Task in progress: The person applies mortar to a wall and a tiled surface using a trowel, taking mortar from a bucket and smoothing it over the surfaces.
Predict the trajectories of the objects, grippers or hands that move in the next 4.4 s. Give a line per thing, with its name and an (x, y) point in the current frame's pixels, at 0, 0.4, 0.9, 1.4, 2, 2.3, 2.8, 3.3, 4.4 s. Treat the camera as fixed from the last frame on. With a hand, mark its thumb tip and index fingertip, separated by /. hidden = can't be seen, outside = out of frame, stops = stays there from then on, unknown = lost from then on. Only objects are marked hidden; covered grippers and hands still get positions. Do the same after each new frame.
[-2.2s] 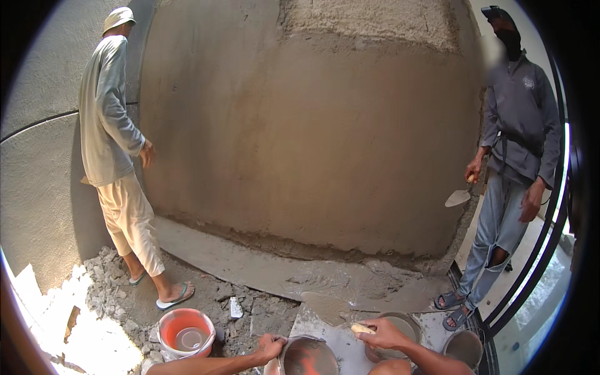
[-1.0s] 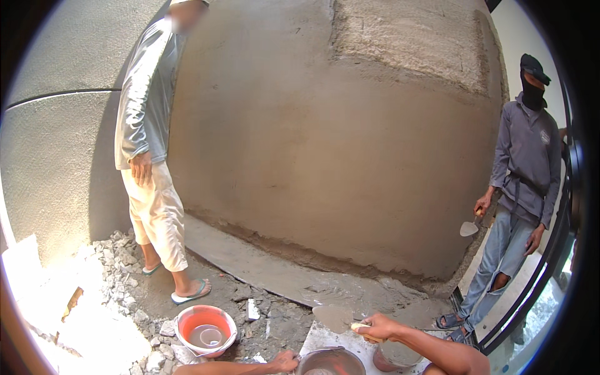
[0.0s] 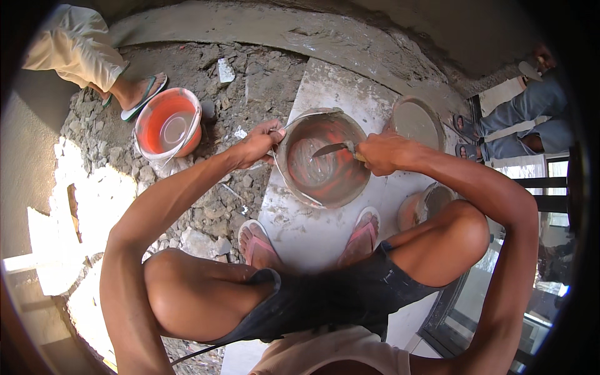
trowel with wooden handle: (341, 147) (350, 176) (349, 166) (363, 14) (416, 41) (450, 82) (482, 131) (545, 217) (539, 253)
empty mortar-coated orange bucket: (323, 159) (343, 164) (343, 147) (335, 163) (326, 156) (363, 144) (369, 192) (498, 225) (490, 260)
left hand: (283, 132)/(283, 138) (301, 138)/(298, 144) (286, 128)/(287, 136) (278, 144)/(276, 150) (283, 137)/(283, 136) (295, 117)/(297, 117) (309, 157)/(312, 154) (399, 130)/(411, 130) (427, 241)/(421, 235)
right hand: (372, 166)/(368, 158) (380, 187)/(377, 184) (386, 176)/(373, 176) (367, 36)/(371, 29) (413, 81)/(417, 80) (452, 123)/(455, 123) (482, 160)/(484, 168) (530, 238)/(526, 231) (527, 266)/(526, 256)

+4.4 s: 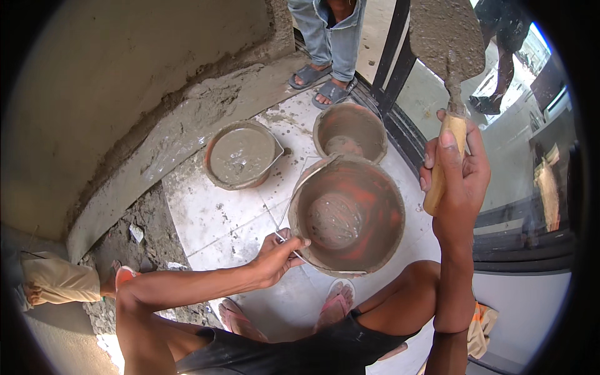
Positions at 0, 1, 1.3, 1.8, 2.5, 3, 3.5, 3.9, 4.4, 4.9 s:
trowel with wooden handle: (452, 80) (452, 56) (419, 51) (373, 60) (236, 101) (181, 86) (175, 91) (126, 156) (105, 239) (124, 207)
empty mortar-coated orange bucket: (347, 216) (356, 128) (379, 160) (399, 231) (426, 194) stops
bucket filled with wet mortar: (241, 156) (241, 156) (241, 156) (241, 156) (241, 156) (241, 156) (234, 158) (219, 230) (211, 258) (206, 264)
left hand: (306, 239)/(301, 237) (348, 152)/(336, 152) (365, 182)/(358, 176) (375, 229)/(366, 203) (267, 192)/(263, 160) (274, 180)/(266, 153) (223, 132)/(224, 139) (187, 200)/(189, 217) (202, 273)/(207, 269) (217, 266)/(216, 273)
right hand: (449, 130)/(439, 116) (441, 127)/(434, 112) (414, 126)/(409, 112) (376, 130)/(373, 120) (281, 168)/(296, 151) (226, 167)/(247, 141) (230, 168)/(240, 132) (169, 213)/(171, 183) (152, 258)/(147, 238) (163, 240)/(170, 225)

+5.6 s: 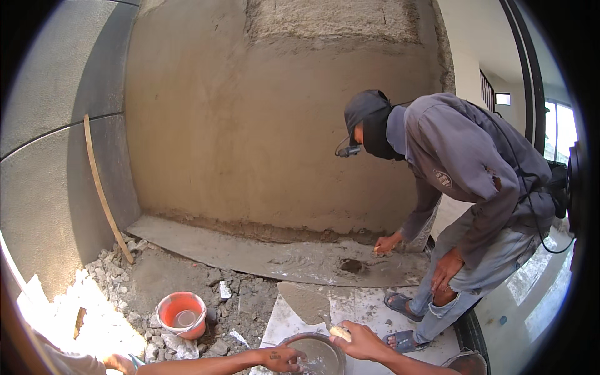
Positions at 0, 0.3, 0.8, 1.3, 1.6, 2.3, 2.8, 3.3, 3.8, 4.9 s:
trowel with wooden handle: (317, 311) (314, 308) (321, 313) (323, 312) (315, 312) (319, 320) (337, 316) (321, 329) (342, 365) outside
left hand: (301, 370)/(308, 361) outside/(304, 370) outside/(316, 372) outside/(319, 372) outside/(314, 374) outside outside outside outside unknown
right hand: (333, 339)/(341, 331) (331, 337)/(338, 329) (339, 340)/(347, 330) (337, 339)/(347, 330) (332, 340)/(340, 330) (344, 346)/(349, 336) (355, 339)/(364, 328) (342, 350)/(351, 341) outside outside

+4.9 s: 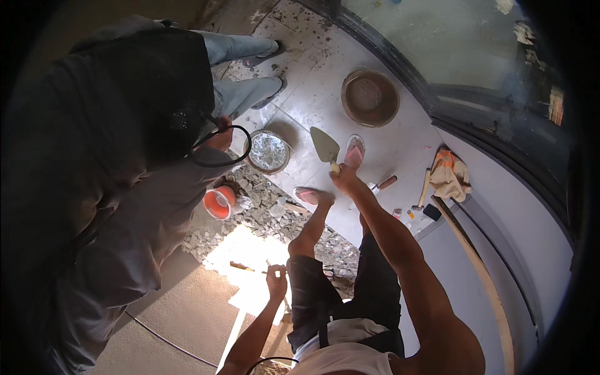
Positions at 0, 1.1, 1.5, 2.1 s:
trowel with wooden handle: (328, 152) (272, 161) (272, 161) hidden
empty mortar-coated orange bucket: (369, 97) (365, 91) (382, 103) outside
left hand: (284, 268)/(281, 266) (296, 249)/(283, 245) (310, 237)/(299, 229) unknown
right hand: (329, 172)/(336, 168) (382, 118)/(380, 116) (387, 141)/(388, 142) (398, 67)/(396, 66)

